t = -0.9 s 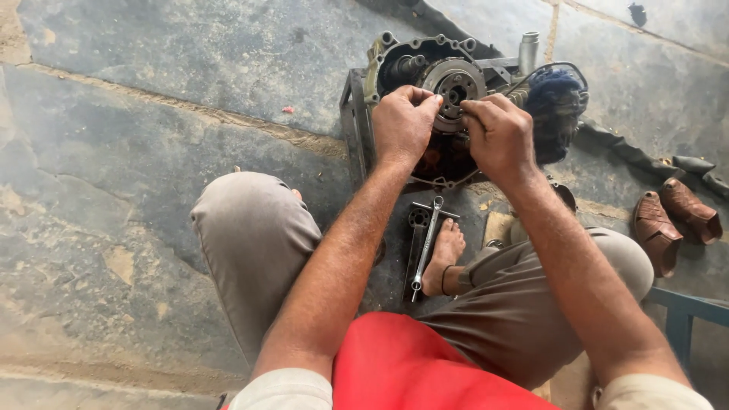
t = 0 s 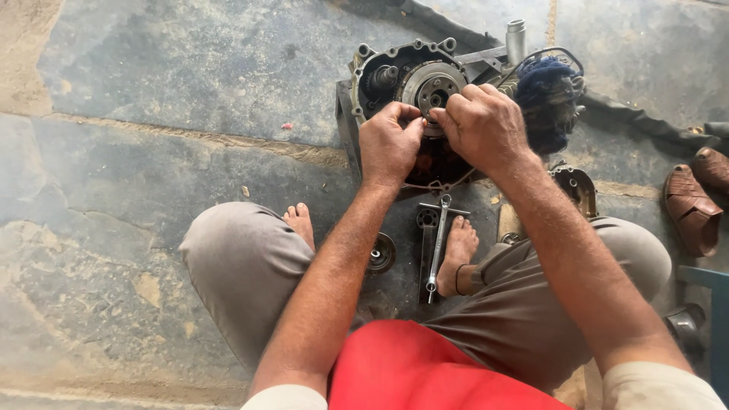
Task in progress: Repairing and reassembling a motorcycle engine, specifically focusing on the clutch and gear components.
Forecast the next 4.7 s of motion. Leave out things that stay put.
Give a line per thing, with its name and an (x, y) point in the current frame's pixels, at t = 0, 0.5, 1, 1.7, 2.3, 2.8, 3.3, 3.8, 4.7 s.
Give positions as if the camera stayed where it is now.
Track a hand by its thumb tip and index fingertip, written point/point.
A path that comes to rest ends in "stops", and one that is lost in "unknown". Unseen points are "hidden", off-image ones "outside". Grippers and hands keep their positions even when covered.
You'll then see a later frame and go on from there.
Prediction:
bunch of small steel bolts: hidden hidden hidden hidden (390, 150) (409, 149) (407, 177) (394, 135) hidden
small steel bolt: hidden hidden hidden hidden hidden hidden hidden (466, 110) (431, 113)
left hand: (422, 118)/(418, 116) (425, 119)/(420, 117) (434, 122)/(421, 113) (434, 126)/(419, 117) (383, 107)/(399, 118) (356, 109)/(413, 103) (375, 125)/(429, 130) (419, 126)/(408, 120) (431, 125)/(414, 108)
right hand: (435, 112)/(459, 118) (448, 119)/(450, 115) (437, 109)/(455, 118) (434, 116)/(460, 119) (446, 123)/(462, 114) (437, 131)/(440, 125) (421, 172)/(410, 157) (472, 112)/(471, 103) (437, 115)/(440, 106)

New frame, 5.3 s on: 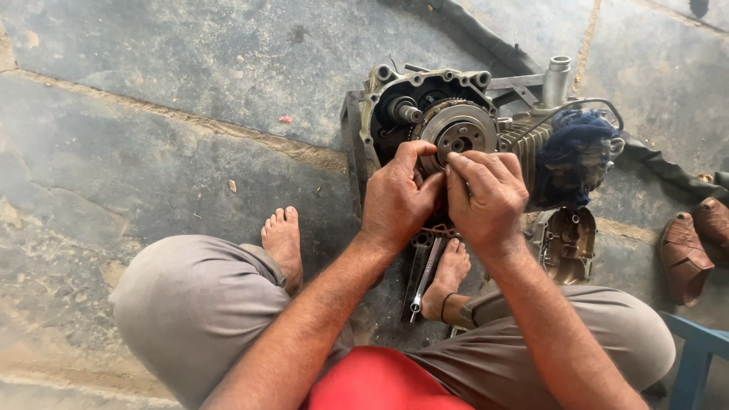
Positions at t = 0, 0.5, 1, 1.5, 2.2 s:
left hand: (447, 171)/(430, 147) (453, 175)/(436, 148) (444, 179)/(438, 155) (441, 178)/(433, 151) (391, 140)/(409, 139)
right hand: (451, 164)/(454, 156) (459, 169)/(458, 160) (444, 175)/(465, 175) (446, 164)/(461, 179) (448, 168)/(472, 182)

